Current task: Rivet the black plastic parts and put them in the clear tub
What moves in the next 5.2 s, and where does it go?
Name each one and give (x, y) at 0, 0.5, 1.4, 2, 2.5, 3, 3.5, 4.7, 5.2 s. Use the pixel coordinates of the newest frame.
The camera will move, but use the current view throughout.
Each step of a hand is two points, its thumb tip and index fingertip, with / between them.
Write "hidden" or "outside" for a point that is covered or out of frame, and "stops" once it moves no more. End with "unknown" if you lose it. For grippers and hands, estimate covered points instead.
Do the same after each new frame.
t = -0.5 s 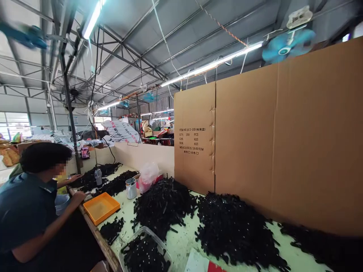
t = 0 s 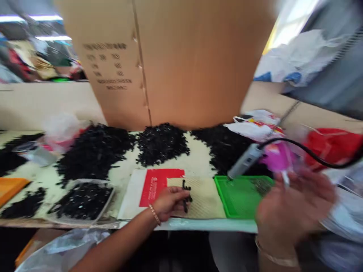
black plastic linkage assembly: (185, 196) (208, 196) stops
grey electric screwdriver: (245, 161) (255, 172) (274, 194) (278, 193) (243, 165) (242, 165) (243, 166) (272, 177) (269, 190)
left hand: (193, 194)/(188, 195) (216, 195)/(209, 195) (216, 196)/(210, 197) (217, 195)/(210, 197) (217, 195)/(209, 196) (217, 195)/(208, 197) (216, 196)/(209, 197) (215, 195)/(209, 196) (212, 194)/(209, 194)

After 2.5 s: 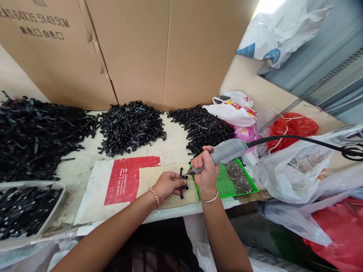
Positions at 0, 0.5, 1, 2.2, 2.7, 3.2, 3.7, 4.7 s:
grey electric screwdriver: (221, 154) (220, 155) (221, 155) (251, 168) (240, 175) (239, 176) (259, 176) (223, 166)
right hand: (205, 150)/(205, 150) (204, 152)/(204, 151) (204, 153)/(204, 151) (220, 161)/(221, 157) (222, 171)/(224, 168) (221, 172)/(223, 169) (231, 168)/(230, 165) (203, 162)/(205, 160)

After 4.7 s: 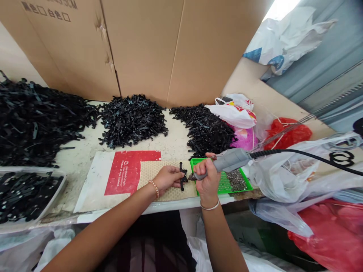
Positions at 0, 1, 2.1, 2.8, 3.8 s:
grey electric screwdriver: (226, 162) (214, 160) (239, 170) (247, 165) (222, 157)
right hand: (207, 158)/(208, 156) (195, 163)/(196, 159) (222, 166)/(224, 165) (227, 158)/(225, 156) (204, 153)/(205, 151)

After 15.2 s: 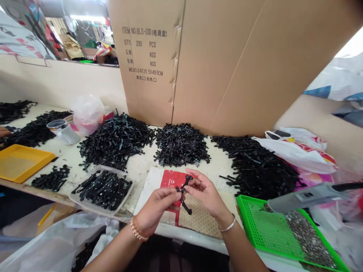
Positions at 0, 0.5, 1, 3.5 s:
pair of black plastic strips: (184, 202) (182, 215) (181, 202) (159, 195)
small black plastic connector: (188, 180) (190, 196) (184, 188) (166, 191)
pile of small black plastic connectors: (181, 145) (181, 145) (181, 145) (190, 151)
left hand: (182, 194)/(182, 197) (181, 204)/(185, 206) (185, 201)/(187, 208) (157, 198)/(164, 201)
right hand: (186, 187)/(186, 170) (190, 201)/(182, 188) (186, 193)/(182, 186) (161, 142)/(163, 137)

